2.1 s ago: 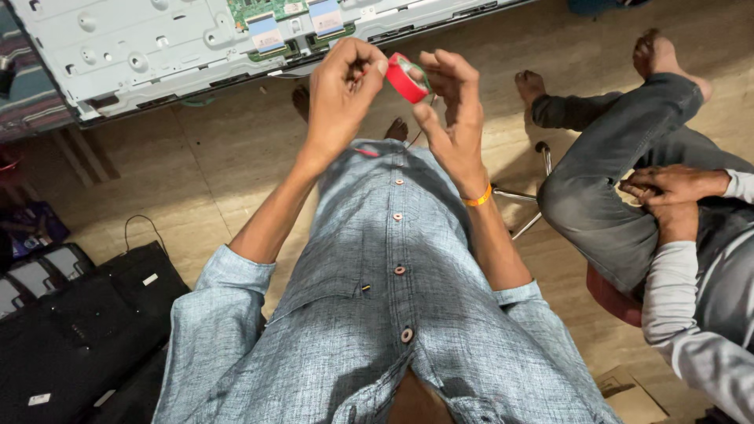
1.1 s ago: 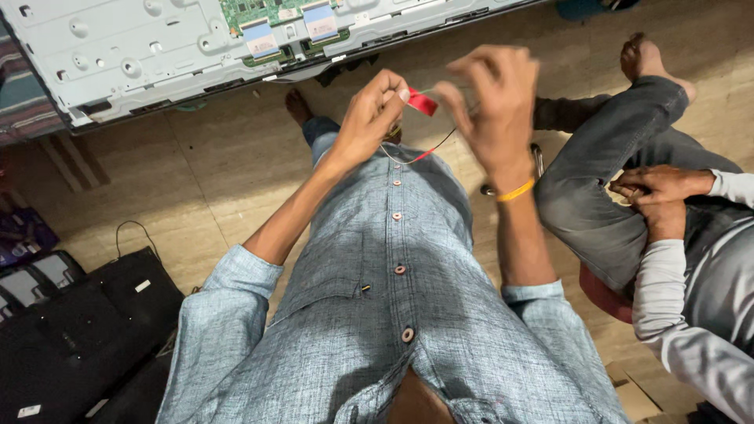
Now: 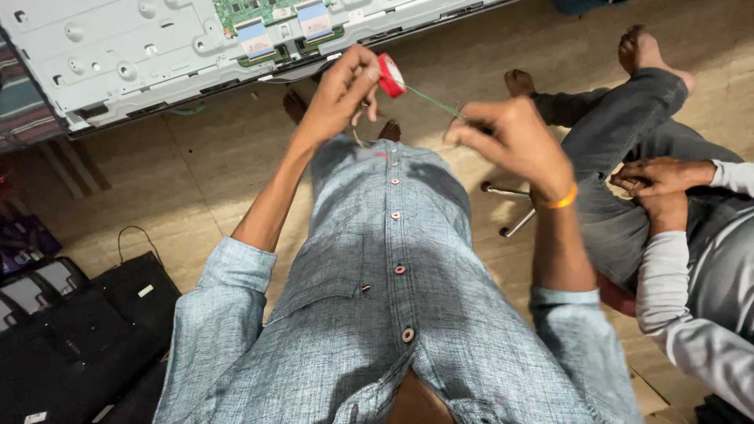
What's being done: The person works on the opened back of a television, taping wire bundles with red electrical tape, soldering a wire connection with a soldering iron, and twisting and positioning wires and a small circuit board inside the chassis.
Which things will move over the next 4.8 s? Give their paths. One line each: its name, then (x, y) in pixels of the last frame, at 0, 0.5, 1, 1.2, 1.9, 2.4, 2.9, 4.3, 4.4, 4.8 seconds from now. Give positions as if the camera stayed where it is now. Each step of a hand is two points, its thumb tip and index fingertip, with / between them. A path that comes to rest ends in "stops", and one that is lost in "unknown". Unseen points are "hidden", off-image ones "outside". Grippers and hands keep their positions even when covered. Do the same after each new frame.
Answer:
red electrical tape roll: (391, 75) (433, 88) (418, 107) (418, 98) (422, 93) (430, 76) (410, 65) (392, 121) (386, 111) (375, 79)
multicolored wire bundle: (418, 97) (456, 69) (440, 82) (423, 80) (437, 59) (397, 89) (398, 91) (402, 97) (403, 103) (381, 115)
left hand: (377, 69)/(379, 74) (415, 90)/(418, 96) (406, 90)/(404, 98) (407, 81)/(406, 91) (401, 95)/(394, 89) (396, 98)/(398, 79) (399, 85)/(398, 88) (381, 104)/(394, 87) (380, 97)/(385, 82) (379, 85)/(384, 98)
right hand: (446, 139)/(458, 129) (514, 26)/(540, 20) (507, 48)/(517, 51) (483, 61)/(500, 45) (409, 102)/(422, 70) (442, 109)/(467, 66) (413, 81)/(420, 53) (404, 101)/(405, 93) (401, 104)/(402, 96) (393, 122)/(391, 102)

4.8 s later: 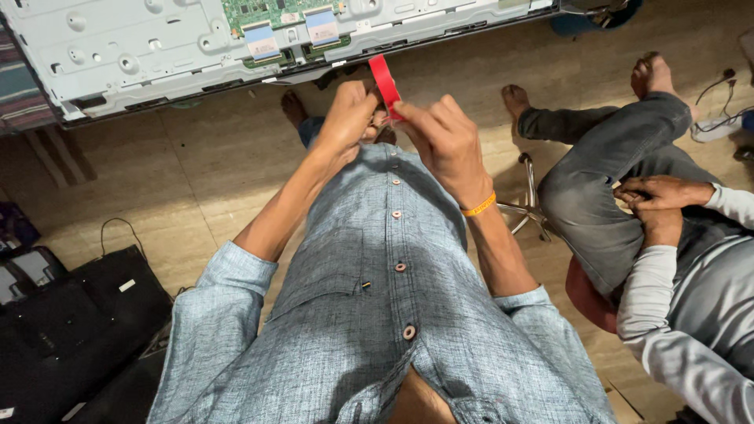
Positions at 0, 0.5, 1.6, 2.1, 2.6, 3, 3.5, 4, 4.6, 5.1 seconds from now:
red electrical tape roll: (384, 85) (409, 117) (399, 92) (400, 156) (424, 110) (435, 110) (431, 124) (434, 129) (430, 124) (426, 120)
multicolored wire bundle: (388, 120) (406, 99) (412, 114) (403, 119) (414, 70) (398, 84) (438, 89) (428, 100) (415, 95) (403, 98)
left hand: (385, 91)/(390, 105) (399, 109)/(406, 94) (387, 116)/(384, 74) (392, 127)/(397, 133) (402, 92)/(406, 95) (402, 107)/(403, 105) (417, 125)/(424, 124) (415, 122)/(418, 120) (413, 124)/(416, 118) (412, 114)/(410, 111)
right hand: (401, 127)/(401, 107) (424, 98)/(426, 94) (411, 108)/(418, 101) (414, 119)/(418, 105) (407, 125)/(422, 84) (423, 132)/(427, 82) (418, 140)/(428, 94) (423, 149)/(425, 102) (418, 133)/(426, 110) (415, 133)/(418, 102)

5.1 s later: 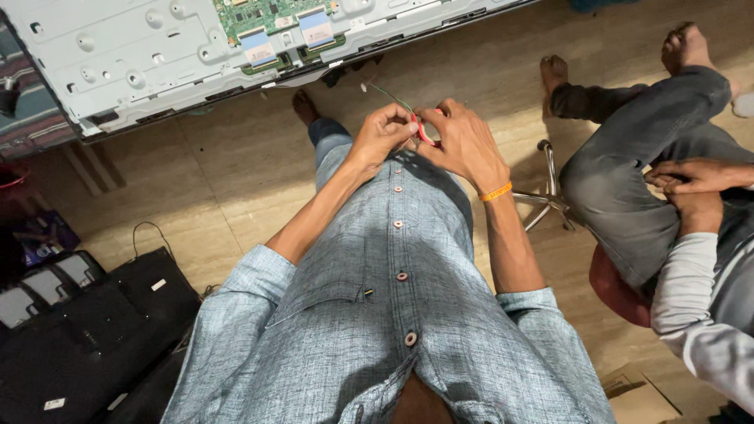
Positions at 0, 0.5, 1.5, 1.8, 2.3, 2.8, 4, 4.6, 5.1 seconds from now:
red electrical tape roll: (428, 131) (418, 140) outside outside stops
multicolored wire bundle: (406, 108) (406, 118) (387, 87) (395, 81) (405, 88) (407, 90) (418, 130) (487, 94) (467, 121)
left hand: (416, 124)/(414, 121) (418, 126)/(422, 121) (397, 98)/(409, 90) (393, 86)/(414, 70) (413, 101)/(429, 98) (391, 89)/(424, 92) (403, 82)/(428, 94) (418, 143)/(415, 142) (349, 127)/(350, 127)
right hand: (418, 143)/(421, 112) (407, 149)/(422, 137) outside (402, 108)/(412, 89) (419, 113)/(422, 103) (427, 116)/(415, 118) (445, 138)/(440, 129) (581, 71)/(608, 46) (731, 138)/(728, 132)

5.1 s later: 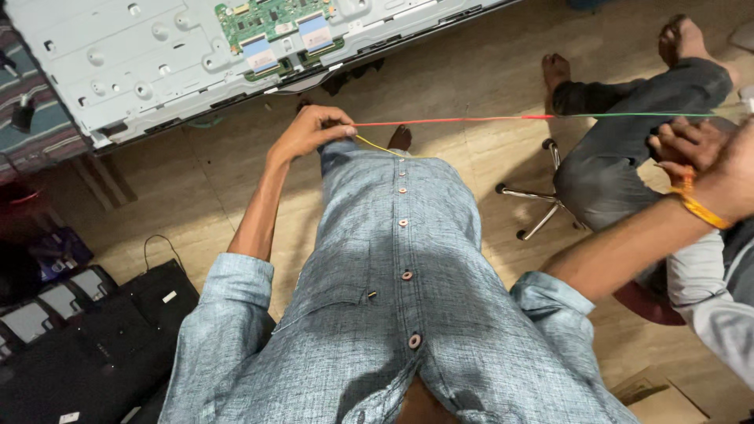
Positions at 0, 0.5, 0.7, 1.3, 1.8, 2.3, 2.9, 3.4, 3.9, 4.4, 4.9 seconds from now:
multicolored wire bundle: (471, 119) (447, 98) (469, 85) (502, 116) (514, 92) (461, 97) (478, 112) (469, 106) (457, 75) (424, 77) (400, 83)
left hand: (353, 131)/(354, 130) (420, 122)/(427, 117) (444, 162)/(447, 147) (436, 153)/(450, 138) (453, 102)/(463, 94) (458, 116)/(464, 117) (410, 74)/(417, 54) (439, 75)/(448, 65) (442, 72)/(462, 56) (422, 72)/(435, 63) (397, 91)/(401, 80)
right hand: (750, 123)/(745, 117) (491, 95)/(484, 91) (504, 78)/(500, 72) (589, 77)/(586, 69) (587, 93)/(590, 85) (561, 93)/(558, 88) (500, 90)/(498, 89) (488, 85)/(486, 82) (466, 81)/(469, 70) (423, 122)/(424, 103) unknown

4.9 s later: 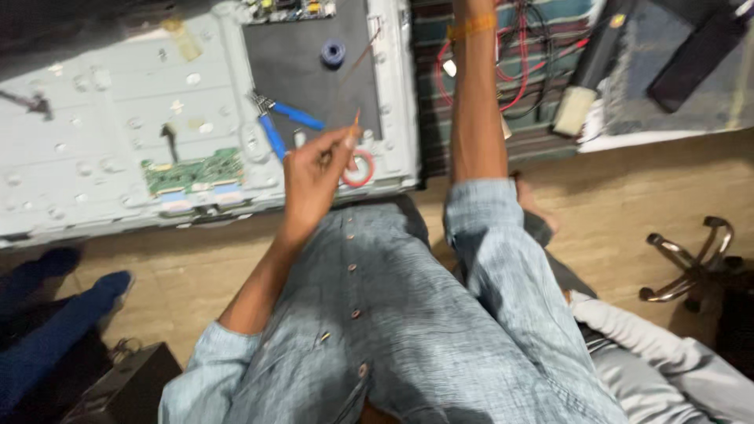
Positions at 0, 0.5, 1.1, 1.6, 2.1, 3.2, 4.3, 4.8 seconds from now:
multicolored wire bundle: (355, 130) (309, 113) (310, 159) (305, 164) (298, 156) (316, 176) (341, 154) (340, 153)
gray soldering iron: hidden hidden (378, 174) (360, 196) (355, 185) (367, 174) (375, 199) (374, 197)
left hand: (350, 136)/(356, 127) (311, 120)/(319, 116) (319, 155)/(320, 157) (322, 154)/(324, 154) (318, 148)/(318, 151) (335, 178)/(332, 183) (337, 156)/(336, 156) (337, 157)/(335, 156)

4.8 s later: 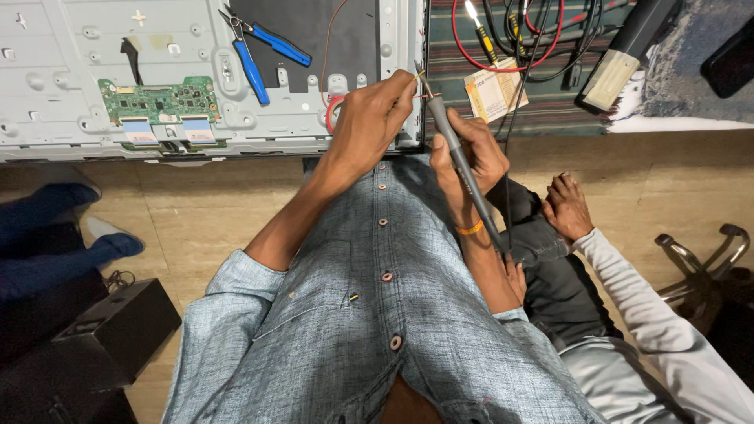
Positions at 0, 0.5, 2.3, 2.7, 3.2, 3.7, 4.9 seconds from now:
multicolored wire bundle: (417, 85) (424, 93) (343, 59) (412, 70) (413, 137) (455, 205) (451, 210)
gray soldering iron: (451, 147) (464, 114) hidden hidden hidden hidden hidden
left hand: (413, 89)/(409, 88) (420, 106)/(411, 104) (344, 61)/(371, 71) (405, 66)/(421, 69) (411, 136)/(415, 125) (432, 206)/(430, 205) (439, 214)/(446, 206)
right hand: (438, 133)/(452, 112) (443, 106)/(449, 87) unknown

